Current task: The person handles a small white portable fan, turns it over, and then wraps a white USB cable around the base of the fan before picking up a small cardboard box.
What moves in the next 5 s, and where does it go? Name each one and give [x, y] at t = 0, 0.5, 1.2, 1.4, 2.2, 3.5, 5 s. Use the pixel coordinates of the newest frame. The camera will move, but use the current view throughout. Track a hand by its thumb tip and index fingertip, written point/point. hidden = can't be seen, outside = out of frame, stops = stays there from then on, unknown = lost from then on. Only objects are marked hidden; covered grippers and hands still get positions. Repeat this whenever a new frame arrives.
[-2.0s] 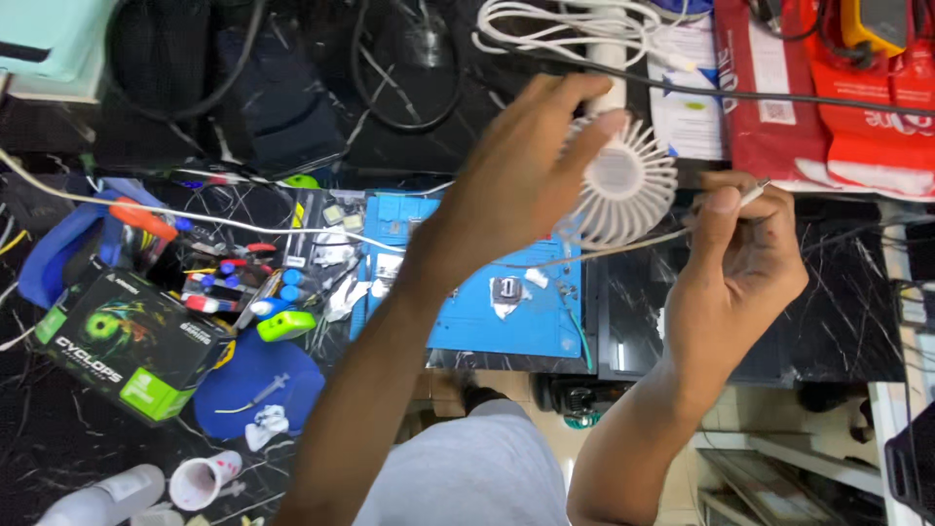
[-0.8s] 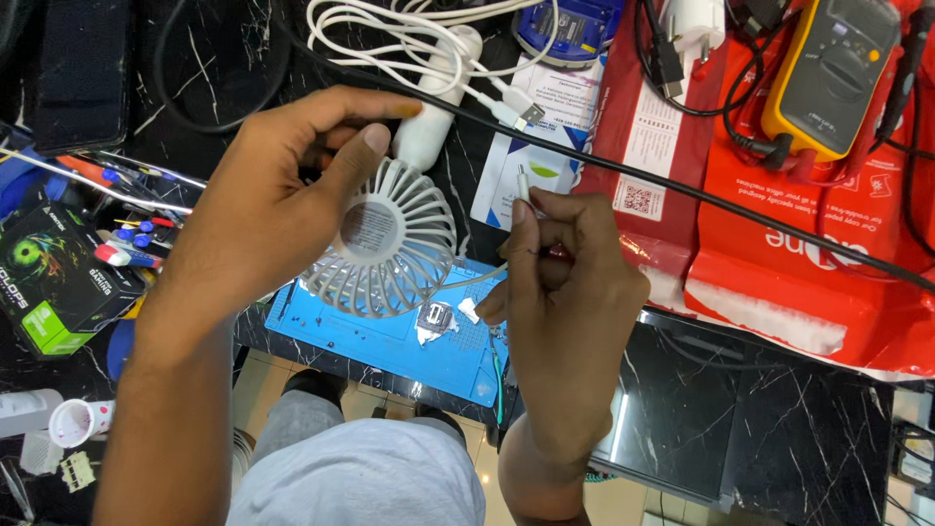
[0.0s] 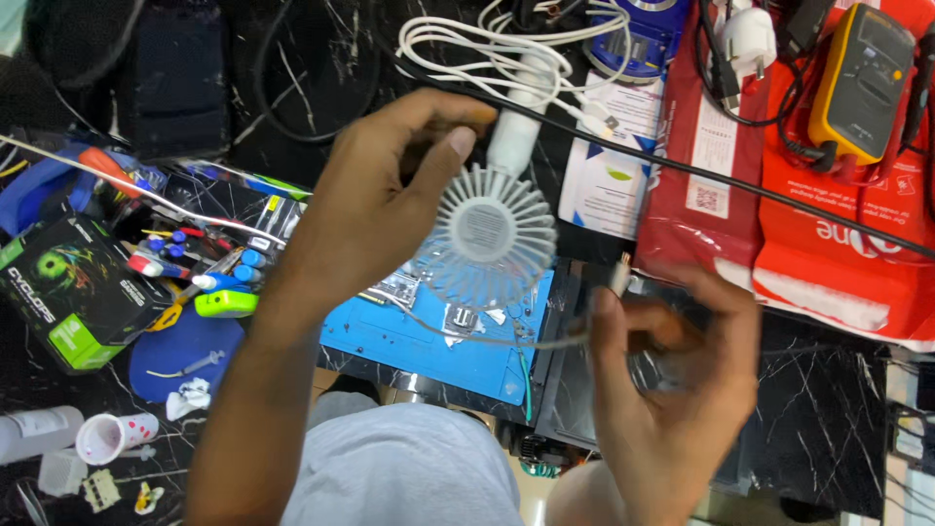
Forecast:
white portable fan: [489, 212] [445, 216] [445, 216] [445, 216] [445, 216] [445, 216] hidden
long white charging cable: [453, 335] [361, 303] [136, 166] [71, 172] [100, 186] [152, 225] outside
coiled white USB cable: [489, 61] [489, 61] [489, 61] [489, 61] [489, 61] [513, 60] hidden
left hand: [468, 133]/[497, 122] [371, 114]/[443, 154] [402, 185]/[400, 157] [379, 106]/[433, 110] [413, 123]/[428, 112] [465, 128]/[485, 114] outside
right hand: [606, 295]/[663, 276] [531, 277]/[586, 286] [450, 137]/[494, 134] [508, 99]/[536, 118] [510, 135]/[518, 117] [565, 118]/[579, 108] outside

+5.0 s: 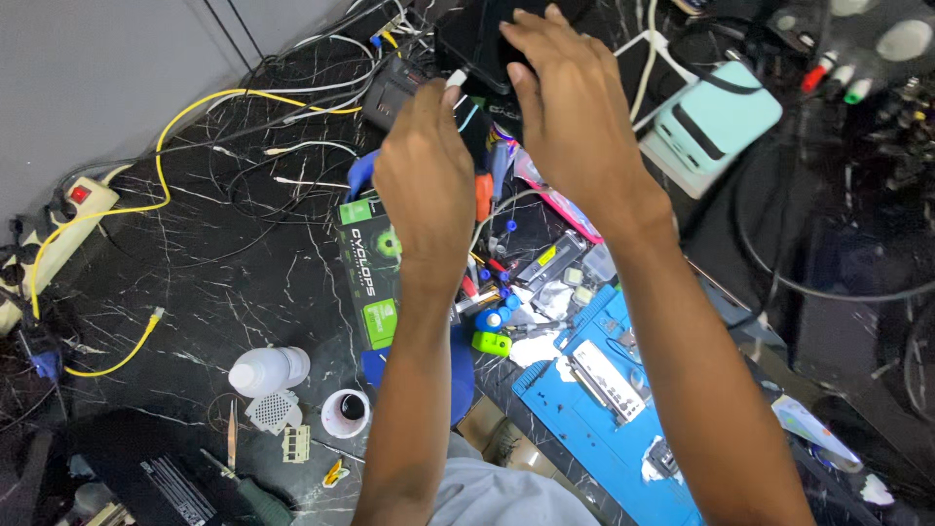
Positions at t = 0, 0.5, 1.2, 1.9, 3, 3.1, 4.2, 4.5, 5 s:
long white charging cable: [504, 205] [508, 193] [513, 195] [516, 189] [516, 192] [517, 193] [519, 192] [517, 194] [693, 371]
left hand: [449, 92]/[449, 93] [455, 93]/[453, 89] [454, 97]/[458, 92] [464, 85]/[462, 102] [468, 89]/[444, 59] [468, 88]/[446, 58] [456, 83]/[461, 71] [459, 122]/[468, 100] [904, 451]/[917, 406]
right hand: [517, 64]/[503, 27] [514, 62]/[500, 36] [513, 64]/[500, 39] [523, 70]/[500, 47] [567, 74]/[580, 33] [566, 77]/[580, 37] [486, 86]/outside [485, 82]/outside outside/[908, 298]

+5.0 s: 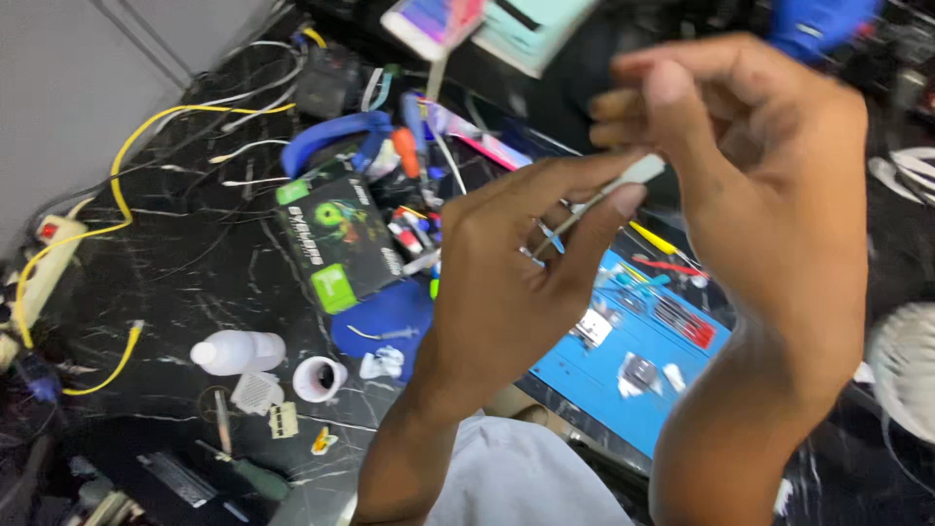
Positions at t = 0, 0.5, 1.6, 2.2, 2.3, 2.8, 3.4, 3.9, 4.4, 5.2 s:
white portable fan: [909, 365] [909, 365] [900, 319] [913, 281] [932, 290] [922, 302] [918, 301] [933, 321] [926, 322] outside
long white charging cable: [456, 175] [691, 315] [793, 372] [799, 376] [793, 378] [776, 380] stops
left hand: [628, 193]/[637, 155] outside outside/[934, 265] outside outside outside outside outside outside outside
right hand: [656, 62]/[627, 71] outside outside outside outside outside outside outside outside outside

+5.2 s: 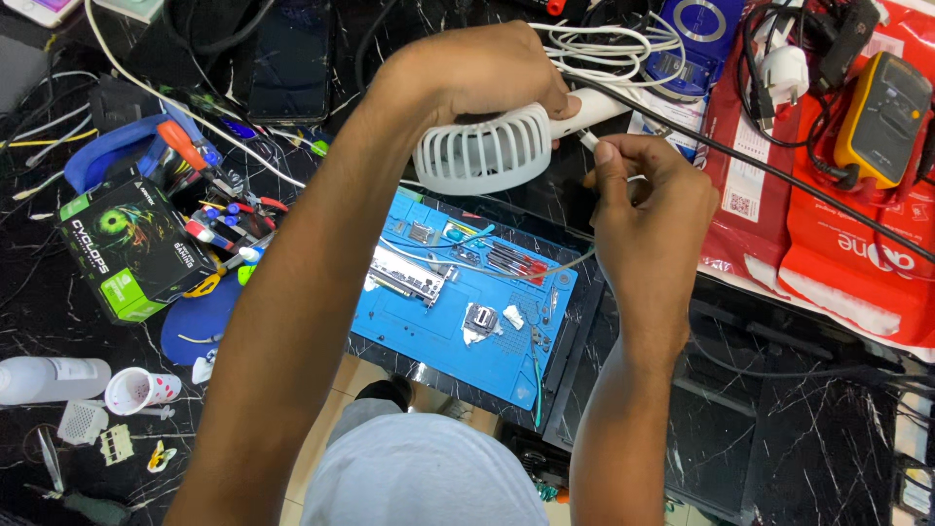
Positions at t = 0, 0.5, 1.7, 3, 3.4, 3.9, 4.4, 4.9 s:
white portable fan: [497, 146] [496, 141] [506, 168] [503, 142] [484, 111] stops
long white charging cable: [438, 263] [430, 245] [439, 261] [421, 242] [423, 222] [424, 221] stops
left hand: [573, 115]/[542, 124] [572, 109]/[553, 126] [575, 126]/[545, 117] [584, 108]/[550, 109] [575, 104]/[555, 129] [572, 103]/[557, 133] [560, 101]/[548, 133] [549, 106]/[546, 139]
right hand: [606, 144]/[596, 154] [606, 146]/[598, 149] [581, 155]/[585, 154] [594, 146]/[590, 149] [615, 129]/[604, 116] [590, 121]/[595, 123] [605, 129]/[603, 129] [593, 120]/[591, 115]

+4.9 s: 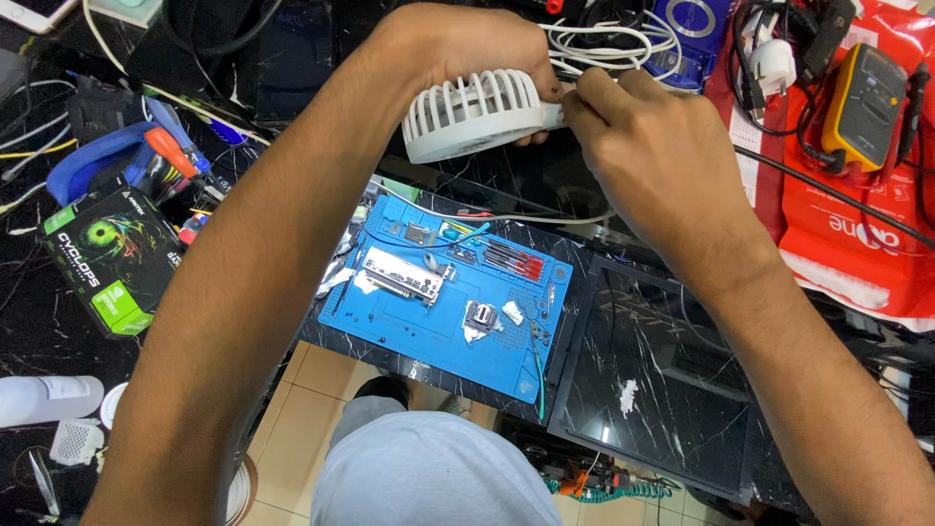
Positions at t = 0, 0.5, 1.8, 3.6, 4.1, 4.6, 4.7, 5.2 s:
white portable fan: [482, 114] [484, 111] [530, 225] [557, 182] [561, 184] [563, 184] [565, 182] [557, 181]
long white charging cable: [431, 213] [431, 216] [289, 184] [414, 252] [414, 252] [414, 252] [414, 252] [334, 209]
coiled white USB cable: [602, 47] [602, 47] [602, 47] [625, 58] [626, 57] [627, 56] [567, 50] [567, 50]
left hand: [549, 104]/[546, 136] [563, 100]/[555, 131] [595, 121]/[583, 109] [559, 87]/[617, 52] unknown
right hand: [592, 116]/[590, 112] [577, 107]/[589, 104] [632, 221]/[614, 201] [504, 243]/[635, 182] [507, 248]/[635, 187] [515, 248]/[635, 195] [523, 252]/[633, 199] [605, 206]/[628, 174]

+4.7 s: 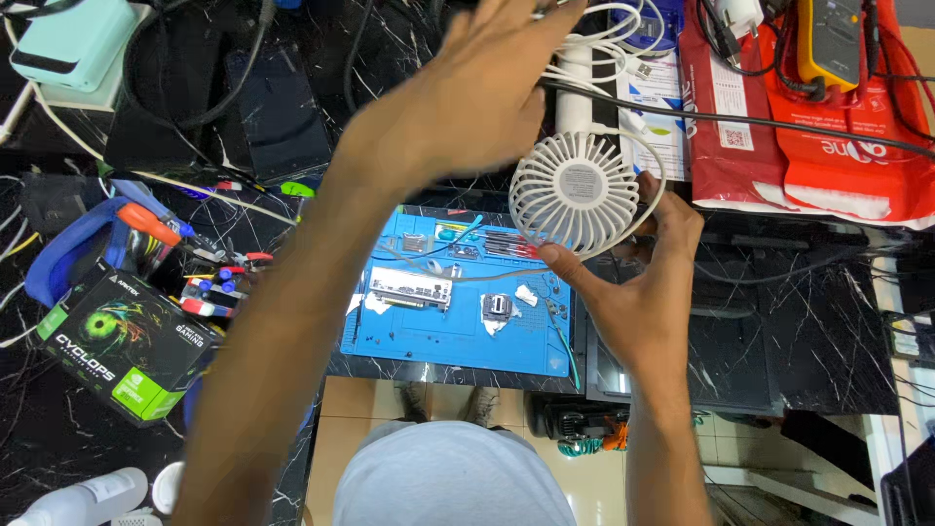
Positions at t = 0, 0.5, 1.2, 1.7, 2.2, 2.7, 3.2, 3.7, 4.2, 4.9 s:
white portable fan: [574, 175] [571, 178] [568, 184] [567, 178] [573, 195] [579, 185] [575, 191] stops
long white charging cable: [446, 276] [354, 256] [312, 227] [318, 224] [416, 230] stops
left hand: [521, 103]/[592, 15] [505, 272]/[521, 262] [483, 168]/[485, 143] [523, 157]/[531, 109] [601, 251]/[567, 136] [596, 265]/[548, 156] [543, 300]/[528, 270] [487, 333]/[489, 283] [489, 328]/[492, 287] [489, 322]/[493, 284]
right hand: [551, 252]/[643, 177] [629, 194]/[634, 154] [592, 170]/[587, 137] [571, 178]/[581, 131] [635, 223]/[643, 154] [577, 251]/[620, 155] [633, 296]/[657, 267] [499, 336]/[497, 290] [501, 329]/[498, 290] [501, 323]/[499, 286]

